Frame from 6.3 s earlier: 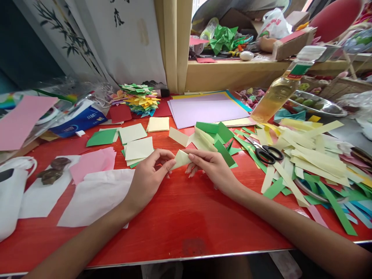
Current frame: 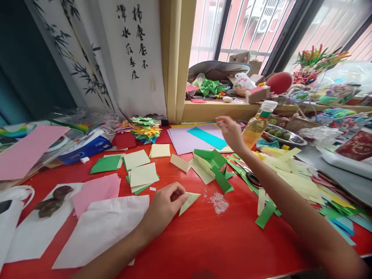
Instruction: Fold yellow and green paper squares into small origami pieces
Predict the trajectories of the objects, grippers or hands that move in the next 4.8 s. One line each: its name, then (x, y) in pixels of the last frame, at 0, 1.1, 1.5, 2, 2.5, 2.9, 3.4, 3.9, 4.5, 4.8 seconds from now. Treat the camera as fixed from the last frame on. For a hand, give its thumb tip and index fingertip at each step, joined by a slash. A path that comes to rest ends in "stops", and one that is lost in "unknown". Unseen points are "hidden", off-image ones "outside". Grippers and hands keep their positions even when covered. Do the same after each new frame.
small folded pale yellow paper: (188, 201) (183, 192) (181, 189) (183, 187) (184, 185) (185, 185) (184, 187) stops
left hand: (187, 194)/(184, 201) (183, 189)/(178, 197) (179, 186)/(178, 186) (179, 186)/(179, 185) (179, 187)/(183, 184) (182, 187)/(185, 184) (182, 186)/(182, 188) (184, 190)/(180, 190) (184, 191)/(186, 183) (187, 195)/(188, 181)
right hand: (217, 128)/(212, 125) (185, 187)/(188, 198) (186, 186)/(185, 189) (188, 184)/(186, 183) (189, 183)/(184, 183) (190, 184)/(185, 182) (189, 187)/(185, 185) (188, 185)/(185, 180) (187, 184)/(186, 186) (188, 183)/(187, 190)

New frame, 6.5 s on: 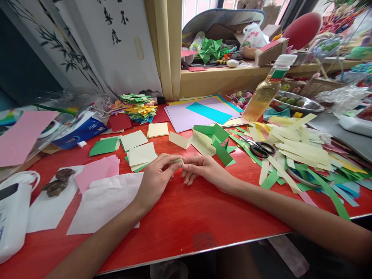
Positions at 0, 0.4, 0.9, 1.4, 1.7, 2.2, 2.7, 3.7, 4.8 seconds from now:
small folded pale yellow paper: (181, 162) (181, 163) (182, 162) (185, 163) (184, 164) (178, 170) (180, 161) (179, 150) (179, 150)
creased pale yellow paper square: (202, 143) (202, 143) (202, 143) (202, 143) (202, 143) (202, 143) (202, 143) (199, 143) (188, 165)
left hand: (181, 162)/(184, 160) (181, 163)/(184, 162) (176, 166)/(182, 153) (178, 168)/(184, 161) (177, 161)/(180, 161) (185, 169)/(182, 179) (175, 159)/(180, 159) (172, 156)/(178, 154) (177, 162)/(173, 174)
right hand: (183, 165)/(178, 170) (183, 167)/(184, 176) (193, 161)/(185, 164) (193, 161)/(184, 162) (185, 171)/(187, 181) (181, 179)/(181, 191) (183, 165)/(185, 177) (204, 145)/(202, 139) (190, 162)/(186, 146)

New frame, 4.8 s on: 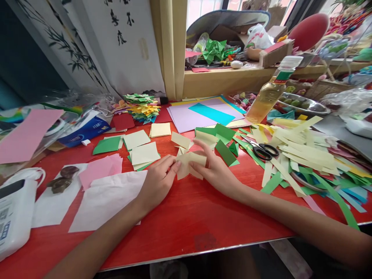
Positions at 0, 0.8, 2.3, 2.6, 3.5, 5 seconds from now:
creased pale yellow paper square: (191, 165) (189, 167) (193, 171) (194, 172) (194, 171) (192, 175)
left hand: (180, 162)/(175, 174) (176, 160)/(173, 165) (181, 173)/(188, 169) (183, 171)/(188, 168) (185, 166)/(192, 160) (185, 166)/(181, 173)
right hand: (192, 163)/(189, 147) (192, 157)/(183, 160) (191, 158)/(184, 161) (191, 161)/(184, 163) (193, 161)/(189, 163) (188, 171)/(180, 160)

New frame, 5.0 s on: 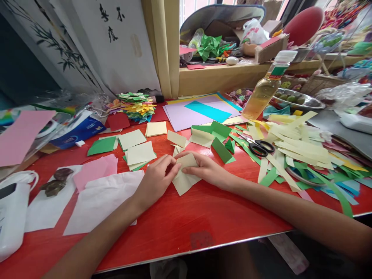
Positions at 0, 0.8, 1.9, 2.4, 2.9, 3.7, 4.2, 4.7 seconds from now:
creased pale yellow paper square: (187, 174) (188, 168) (184, 176) (180, 174) (180, 175) (186, 172) (192, 182) (181, 155)
left hand: (180, 165)/(177, 172) (181, 163)/(179, 168) (176, 158)/(178, 164) (176, 156)/(179, 157) (176, 157)/(178, 159) (175, 157)/(177, 154) (180, 171)/(183, 161) (169, 155)/(169, 148)
right hand: (184, 169)/(175, 158) (184, 162)/(178, 159) (188, 163)/(175, 157) (189, 154)/(175, 153) (184, 162)/(178, 156) (187, 157)/(179, 163) (181, 163)/(182, 167) (195, 143)/(184, 151)

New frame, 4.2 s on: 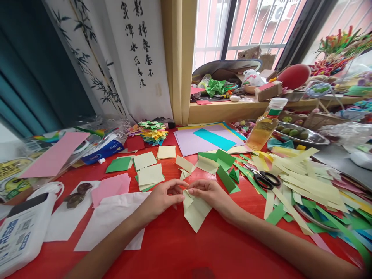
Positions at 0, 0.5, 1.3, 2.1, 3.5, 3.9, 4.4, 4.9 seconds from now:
creased pale yellow paper square: (196, 209) (188, 181) (190, 174) (189, 181) (189, 183) stops
left hand: (185, 196)/(189, 187) (177, 180)/(177, 173) (183, 190)/(185, 179) (184, 187)/(183, 190) (186, 188)/(183, 192) (186, 187)/(183, 191) (185, 188)/(184, 192) (186, 188)/(183, 194)
right hand: (187, 189)/(187, 192) (200, 171)/(191, 177) (194, 180)/(193, 188) (187, 192)/(183, 196) (188, 190)/(187, 198) (188, 189)/(188, 197) (188, 191)/(187, 200) (188, 191)/(188, 204)

